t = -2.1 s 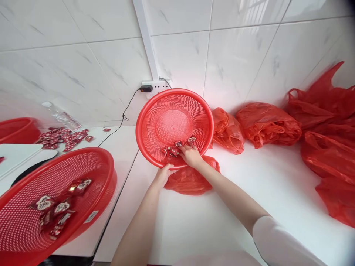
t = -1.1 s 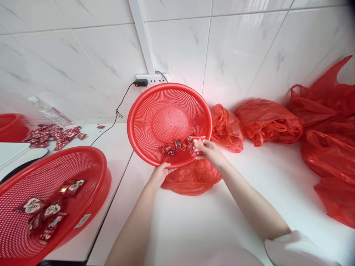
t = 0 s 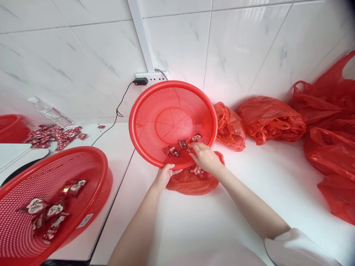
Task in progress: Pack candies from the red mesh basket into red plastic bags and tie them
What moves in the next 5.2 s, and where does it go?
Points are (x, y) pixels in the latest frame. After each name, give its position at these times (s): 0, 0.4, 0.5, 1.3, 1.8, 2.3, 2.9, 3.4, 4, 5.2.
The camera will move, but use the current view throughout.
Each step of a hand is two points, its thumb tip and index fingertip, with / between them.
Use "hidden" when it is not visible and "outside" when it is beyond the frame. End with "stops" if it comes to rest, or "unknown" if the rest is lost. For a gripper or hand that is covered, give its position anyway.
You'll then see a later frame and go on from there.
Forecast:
red mesh basket: (173, 125) (191, 126) (190, 127) (172, 122) (178, 121) (164, 121) (186, 123) (185, 127) (185, 128) (190, 123)
dark wrapped candy: hidden hidden hidden hidden (185, 160) (190, 159) (194, 179) stops
red and white wrapped candy: (196, 138) (196, 138) (196, 138) (196, 138) (196, 138) (196, 138) (203, 142) (202, 143) (202, 143) (208, 176)
left hand: (175, 164)/(178, 158) (181, 170)/(184, 163) (181, 170)/(185, 163) (176, 165)/(179, 159) (176, 166)/(179, 160) (172, 163)/(176, 158) (179, 168)/(183, 162) (177, 166)/(181, 162) (178, 167)/(182, 162) (180, 169)/(183, 164)
right hand: (191, 153)/(191, 148) (195, 154)/(195, 152) (196, 152)/(196, 154) (199, 160)/(201, 165) (185, 165)/(179, 161) (193, 161)/(190, 160) (191, 165)/(191, 149) (198, 155)/(193, 156) (198, 149)/(200, 138) (197, 150)/(195, 144)

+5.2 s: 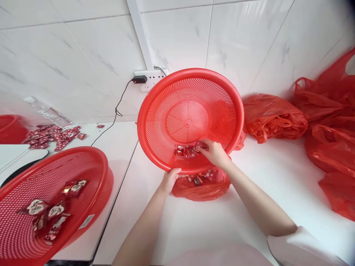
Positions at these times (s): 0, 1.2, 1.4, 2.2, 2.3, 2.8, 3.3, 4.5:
red mesh basket: (190, 121) (191, 117) (188, 120) (163, 114) (166, 114) (191, 120) (162, 114) (169, 116)
red wrapped candy: hidden (181, 150) (181, 150) (181, 150) (181, 150) (182, 153) (200, 152) hidden
left hand: (181, 168)/(184, 163) (184, 170)/(186, 163) (181, 167)/(184, 160) (171, 162)/(173, 155) (173, 163)/(175, 157) (177, 168)/(179, 160) (167, 162)/(169, 154) (173, 164)/(176, 159)
right hand: (198, 149)/(196, 143) (196, 159)/(190, 149) (195, 169)/(189, 159) (199, 163)/(196, 164) (197, 158)/(194, 159) (190, 162)/(184, 155) (200, 150)/(195, 153) (205, 160)/(197, 165)

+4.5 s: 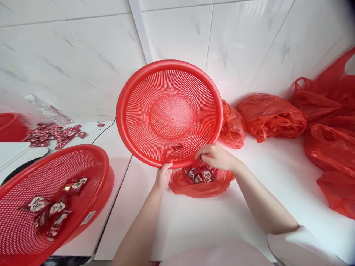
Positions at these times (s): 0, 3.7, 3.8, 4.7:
red mesh basket: (170, 114) (24, 228) stops
red plastic bag: (200, 180) (200, 180) (200, 180) (228, 176)
left hand: (173, 162)/(176, 157) (167, 157)/(165, 158) (169, 163)/(165, 166) (164, 137)/(156, 113)
right hand: (205, 158)/(197, 162) (127, 203)/(122, 204) (159, 185)/(154, 189) (302, 123)/(307, 122)

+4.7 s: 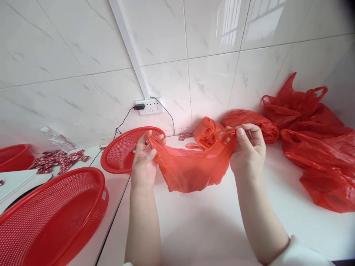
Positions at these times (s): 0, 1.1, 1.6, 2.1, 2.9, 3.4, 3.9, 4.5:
red plastic bag: (192, 167) (178, 177) (189, 183) (189, 175) (198, 169) (198, 180) (261, 176) (283, 170)
left hand: (155, 148)/(149, 132) (174, 146)/(185, 147) (182, 155)/(190, 159) (176, 152)/(189, 148) (169, 157)/(173, 159) (168, 163)/(165, 155) (162, 164)/(160, 158) (168, 164)/(164, 157)
right hand: (239, 130)/(243, 129) (204, 162)/(201, 163) (191, 172)/(185, 153) (192, 153)/(191, 155) (222, 146)/(228, 154) (196, 183)/(189, 167) (261, 160)/(258, 155) (219, 135)/(215, 134)

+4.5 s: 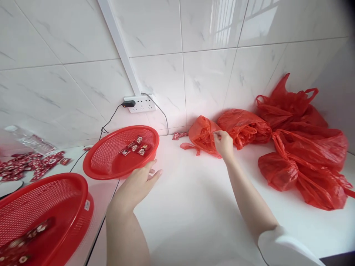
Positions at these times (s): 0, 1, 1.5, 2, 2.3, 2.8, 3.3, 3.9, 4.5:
bundle of red plastic bags: (206, 135) (194, 144) (188, 149) (174, 142) (180, 145) (189, 147) (193, 148) (201, 144) hidden
small red plastic scrap: (187, 146) (187, 146) (187, 146) (179, 167) (205, 145) hidden hidden hidden hidden
left hand: (162, 170)/(157, 161) (196, 172)/(199, 165) (188, 167)/(179, 152) (166, 151)/(168, 150) (171, 155)/(171, 153) (183, 165)/(178, 149) (194, 164)/(184, 150) (192, 152)/(192, 147) unknown
right hand: (215, 136)/(211, 134) (198, 156)/(196, 153) (199, 154)/(193, 156) (186, 172)/(183, 171) (203, 154)/(202, 148) (196, 161)/(192, 156) (208, 148)/(201, 146) (222, 149)/(216, 147) (250, 162)/(243, 169)

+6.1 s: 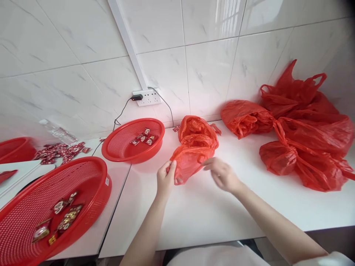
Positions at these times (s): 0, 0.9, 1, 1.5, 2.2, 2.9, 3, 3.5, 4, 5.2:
red mesh basket: (133, 140) (133, 140) (133, 140) (133, 140) (133, 140) (154, 133) (156, 131) (154, 128) (171, 130) (171, 127)
red plastic bag: (190, 162) (183, 166) (182, 165) (188, 171) (186, 172) (181, 175) stops
left hand: (177, 162)/(176, 173) (177, 172)/(179, 162) (176, 173)/(177, 167) (170, 186)/(171, 180) (148, 151)/(159, 158) (161, 164)/(167, 160) (163, 165)/(170, 163) (169, 169)/(174, 165) (172, 170)/(177, 168) (169, 169)/(174, 167)
right hand: (211, 170)/(208, 172) (190, 173)/(187, 176) (199, 167)/(193, 168) (206, 176)/(191, 160) (195, 159)/(192, 159) (185, 144)/(181, 146) (187, 144)/(183, 145) (182, 156)/(178, 144) (187, 145)/(187, 139) (192, 150)/(187, 150)

